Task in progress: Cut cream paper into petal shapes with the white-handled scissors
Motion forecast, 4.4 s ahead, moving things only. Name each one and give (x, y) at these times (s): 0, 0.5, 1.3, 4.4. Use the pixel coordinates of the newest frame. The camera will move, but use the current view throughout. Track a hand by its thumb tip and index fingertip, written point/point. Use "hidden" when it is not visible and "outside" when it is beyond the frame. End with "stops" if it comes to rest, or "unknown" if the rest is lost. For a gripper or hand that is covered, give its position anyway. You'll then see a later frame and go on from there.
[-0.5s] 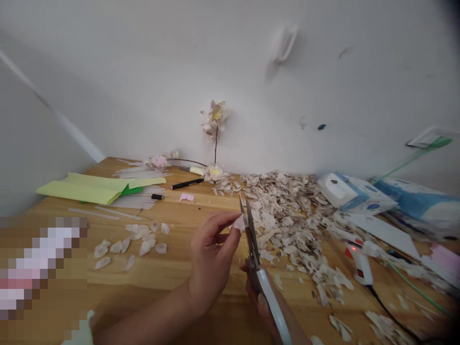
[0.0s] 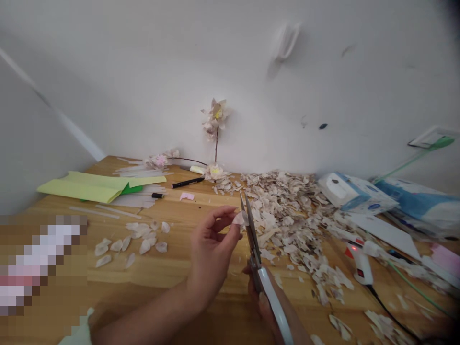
white-handled scissors: (259, 267) (261, 267) (263, 267) (305, 250)
small cream paper petal: (241, 219) (240, 218) (239, 217) (188, 218)
left hand: (242, 218)/(235, 211) (242, 214)/(231, 207) (242, 210)/(229, 203) (193, 215)/(192, 211)

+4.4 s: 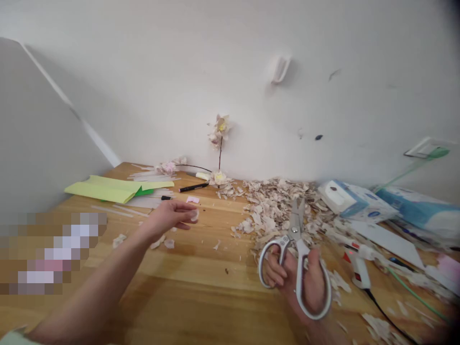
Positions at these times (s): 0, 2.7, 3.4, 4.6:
white-handled scissors: (295, 245) (316, 255) (306, 251) (333, 258)
left hand: (199, 213)/(198, 211) (281, 265)/(272, 275) (272, 292)/(276, 278) (288, 255)/(286, 252)
right hand: (321, 253)/(277, 263) (310, 273)/(309, 262) (301, 275)/(306, 265) (301, 276)/(320, 274)

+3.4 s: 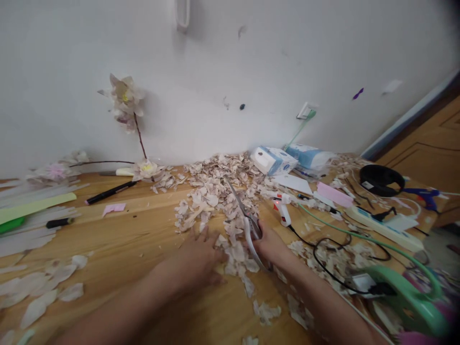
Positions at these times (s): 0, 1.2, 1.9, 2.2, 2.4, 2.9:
white-handled scissors: (247, 219) (265, 222) (262, 207) (262, 205) (256, 207) (256, 209)
crinkled cream paper piece: hidden hidden (229, 238) (227, 238) (223, 244) (221, 232)
left hand: (224, 277)/(227, 259) (230, 235)/(230, 231) (230, 251)/(229, 237) (220, 262)/(225, 245) (221, 268)/(226, 256) (226, 225)/(225, 227)
right hand: (247, 243)/(250, 232) (243, 254)/(258, 242) (238, 236)/(253, 225) (238, 237)/(251, 223) (234, 245)/(247, 226) (229, 233)/(245, 226)

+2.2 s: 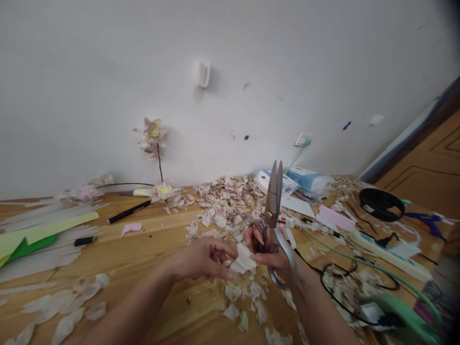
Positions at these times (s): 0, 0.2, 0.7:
left hand: (239, 281)/(240, 266) (240, 287)/(243, 277) (243, 247)/(241, 249)
right hand: (254, 258)/(263, 246) (251, 265)/(259, 249) (244, 254)/(257, 249)

